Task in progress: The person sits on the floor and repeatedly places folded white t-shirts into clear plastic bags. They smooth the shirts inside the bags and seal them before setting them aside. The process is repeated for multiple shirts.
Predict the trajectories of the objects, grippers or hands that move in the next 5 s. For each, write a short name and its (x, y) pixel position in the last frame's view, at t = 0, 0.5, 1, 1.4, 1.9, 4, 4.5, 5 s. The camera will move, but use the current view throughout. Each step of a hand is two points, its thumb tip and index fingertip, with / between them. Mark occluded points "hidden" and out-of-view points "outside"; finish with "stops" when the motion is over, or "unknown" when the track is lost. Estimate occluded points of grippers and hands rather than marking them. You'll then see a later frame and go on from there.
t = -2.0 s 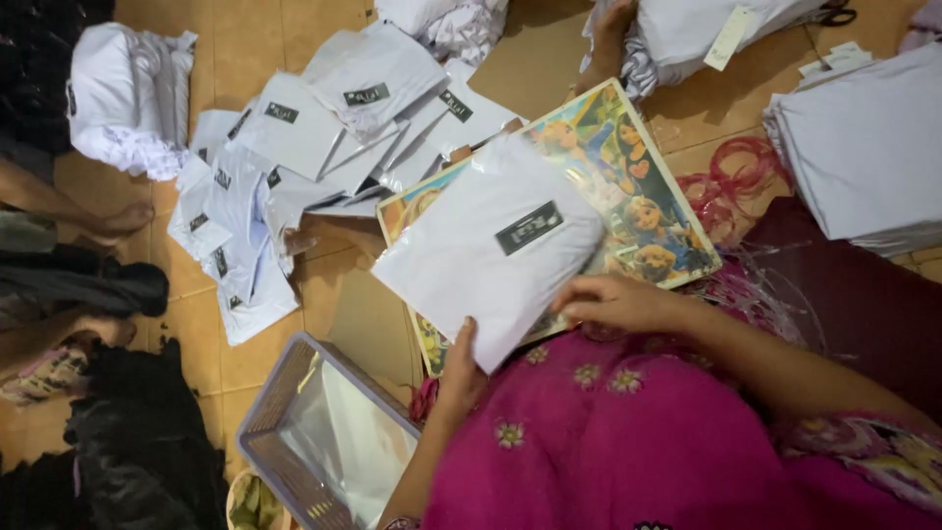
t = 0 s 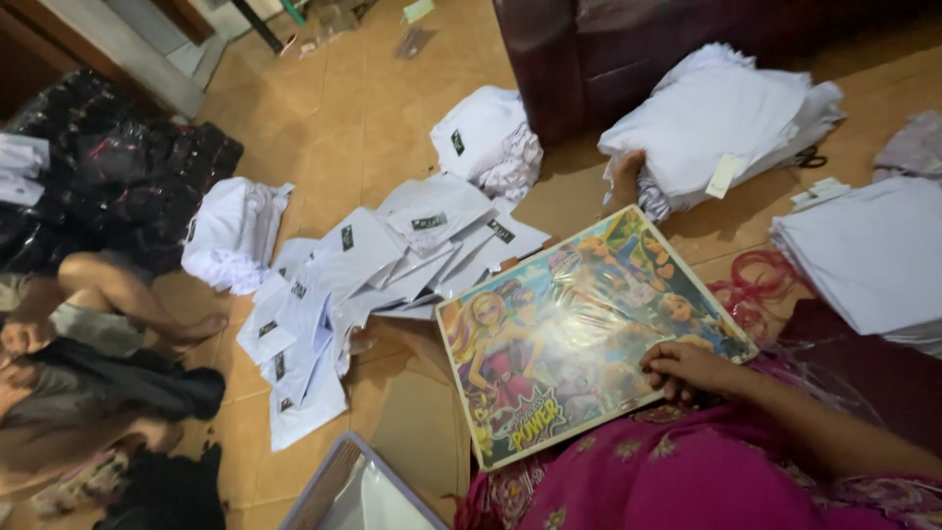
folded white t-shirt: (871, 253) (871, 253) (871, 253) (871, 253) (871, 253) hidden hidden (880, 216)
clear plastic bag: (368, 503) (368, 503) (386, 479) (613, 292) (615, 275) (593, 306) (597, 322) (560, 316)
right hand: (652, 365)/(644, 366) (656, 360)/(647, 360) (655, 357)/(645, 357) (654, 364)/(646, 367) (622, 386)/(615, 376) unknown

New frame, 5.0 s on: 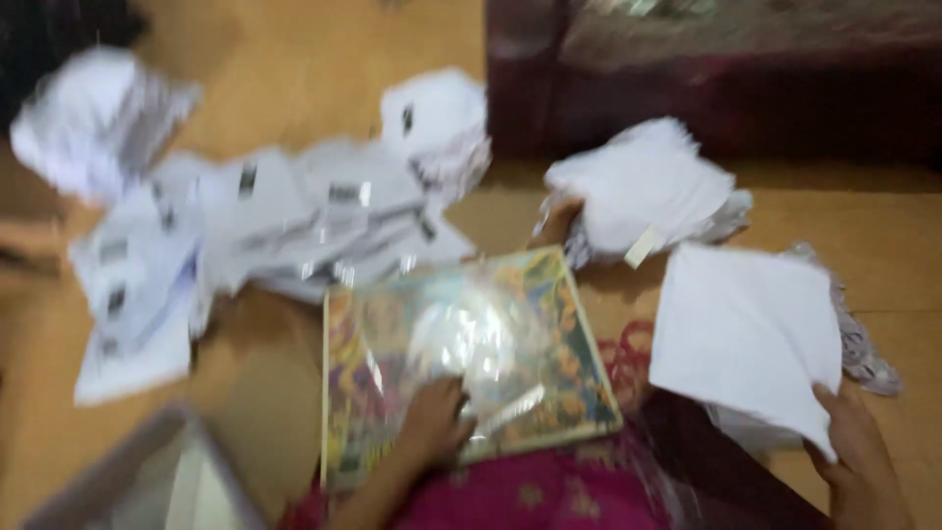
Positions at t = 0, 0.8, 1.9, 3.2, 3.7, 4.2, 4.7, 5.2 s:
folded white t-shirt: (746, 336) (478, 374) (492, 379) (580, 423) (526, 397) (514, 420) (512, 381) (511, 365)
clear plastic bag: (449, 346) (378, 354) (378, 354) (401, 356) (386, 360) (423, 336) (477, 323) (487, 330)
left hand: (473, 422)/(465, 398) (450, 403)/(430, 369) (477, 402)/(448, 368) (466, 383)/(462, 381) (433, 357)/(431, 356) (470, 368)/(466, 364) (451, 352)/(450, 344) (463, 393)/(465, 395)
right hand: (813, 385)/(807, 372) (538, 379)/(536, 358) (551, 386)/(549, 359) (642, 435)/(628, 424) (566, 397)/(555, 379) (529, 411)/(530, 408) (540, 383)/(544, 388) (543, 371)/(544, 368)

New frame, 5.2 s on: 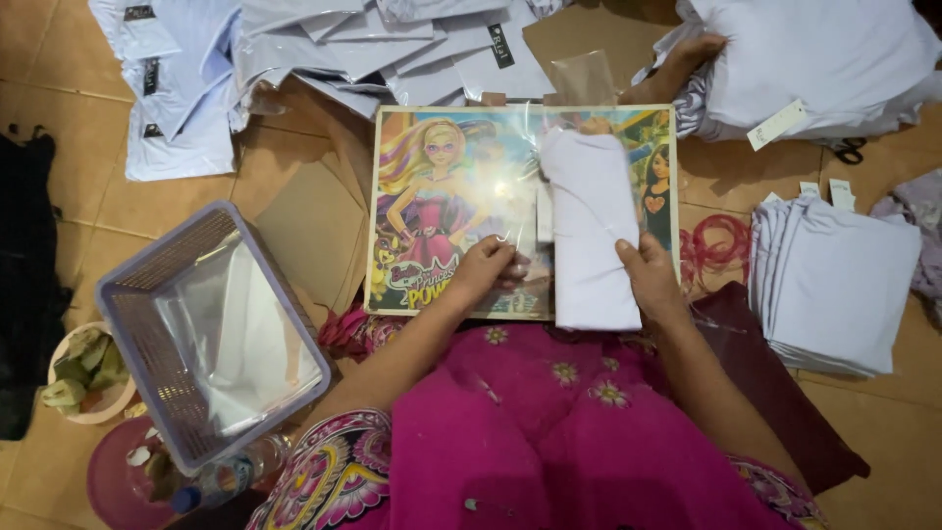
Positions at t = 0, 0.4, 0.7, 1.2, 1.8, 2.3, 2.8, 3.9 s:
folded white t-shirt: (592, 231) (575, 227) (561, 232) (573, 237) (556, 226) (572, 228) (566, 229) (533, 247)
clear plastic bag: (559, 184) (565, 200) (564, 206) (576, 210) (560, 199) (572, 204) (569, 204) (536, 225)
left hand: (517, 248)/(517, 250) (512, 249)/(515, 254) (499, 245)/(498, 240) (501, 265)/(504, 245) (501, 265)/(505, 253) (507, 263)/(506, 253) (506, 263)/(502, 245) (457, 275)/(462, 281)
right hand: (616, 243)/(616, 240) (608, 242)/(612, 218) (626, 248)/(631, 225) (583, 266)/(580, 252) (535, 214)/(554, 176) (494, 203)/(498, 162) (605, 249)/(611, 228) (594, 289)/(590, 289)

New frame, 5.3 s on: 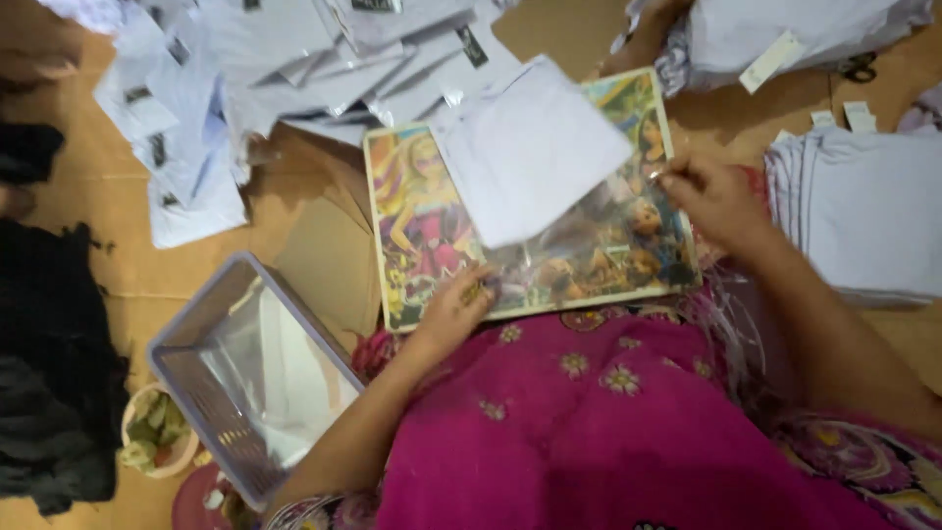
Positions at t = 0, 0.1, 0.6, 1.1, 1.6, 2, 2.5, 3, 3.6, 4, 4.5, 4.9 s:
folded white t-shirt: (530, 152) (525, 154) (530, 147) (531, 147) (532, 142) (560, 164) (546, 170) (543, 168) (534, 181) (532, 188) (531, 191) (514, 209)
clear plastic bag: (539, 177) (534, 176) (538, 167) (539, 166) (538, 159) (563, 177) (548, 184) (543, 175) (534, 181) (532, 188) (531, 191) (514, 209)
left hand: (484, 286)/(491, 268) (490, 297)/(486, 260) (507, 266)/(523, 247) (506, 268)/(525, 248) (507, 271)/(525, 249) (501, 280)/(507, 259) (504, 292)/(512, 280) (493, 279)/(502, 276) (487, 256)/(475, 241) (501, 295)/(490, 250) (510, 301)/(487, 243) (492, 277)/(482, 286)
right hand: (670, 176)/(666, 169) (662, 206)/(663, 192) (548, 272)/(547, 265) (544, 299)/(546, 288) (567, 310)/(571, 292) (752, 436)/(754, 437) (653, 277)/(614, 255) (625, 251)/(624, 246) (607, 236)/(621, 236) (618, 229)/(626, 225) (580, 222)/(583, 221) (513, 304)/(500, 302)

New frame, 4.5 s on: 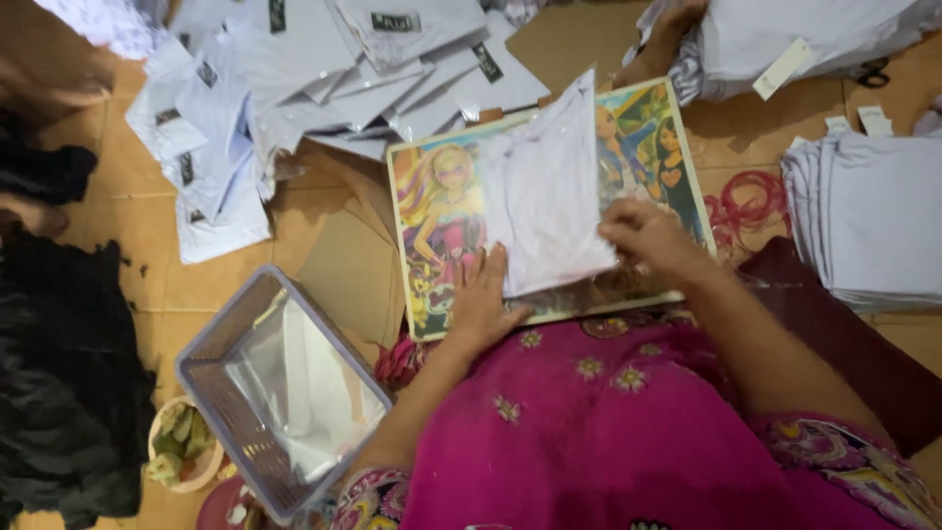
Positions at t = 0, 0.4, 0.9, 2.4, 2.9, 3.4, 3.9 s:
folded white t-shirt: (548, 199) (526, 218) (485, 254) (636, 123) (628, 150) (471, 3) (388, 1)
clear plastic bag: (548, 199) (526, 218) (485, 254) (636, 123) (628, 150) (471, 3) (388, 1)
left hand: (529, 307)/(505, 250) (512, 283)/(500, 293) (463, 272)/(448, 270) (375, 309)/(377, 290) (331, 376)/(329, 365) (376, 388)/(362, 388) (326, 389)/(329, 386)
right hand: (598, 226)/(601, 226) (536, 307)/(523, 305) (640, 282)/(624, 277) (669, 170)/(674, 181) (639, 209)/(650, 207) outside (571, 185)/(555, 179)

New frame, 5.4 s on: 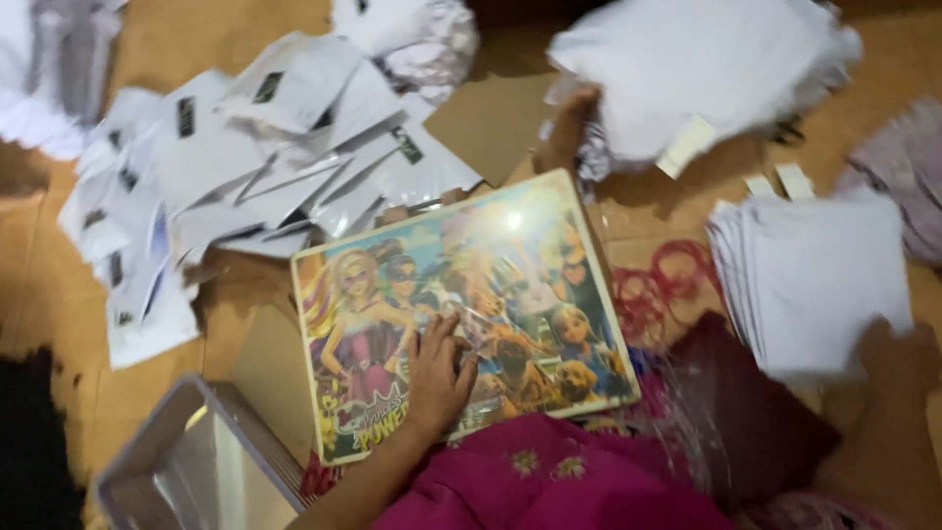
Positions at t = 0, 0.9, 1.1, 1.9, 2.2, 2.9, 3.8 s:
folded white t-shirt: (824, 280) (807, 284) (802, 286) (724, 257) (447, 346) (407, 373) (434, 470)
clear plastic bag: (471, 317) (426, 308) (420, 302) (399, 328) (376, 320) stops
left hand: (480, 358)/(469, 352) (483, 358)/(471, 352) (477, 352)/(471, 351) (461, 367)/(461, 331) (416, 370)/(413, 339) (468, 382)/(470, 357) (446, 357)/(454, 348)

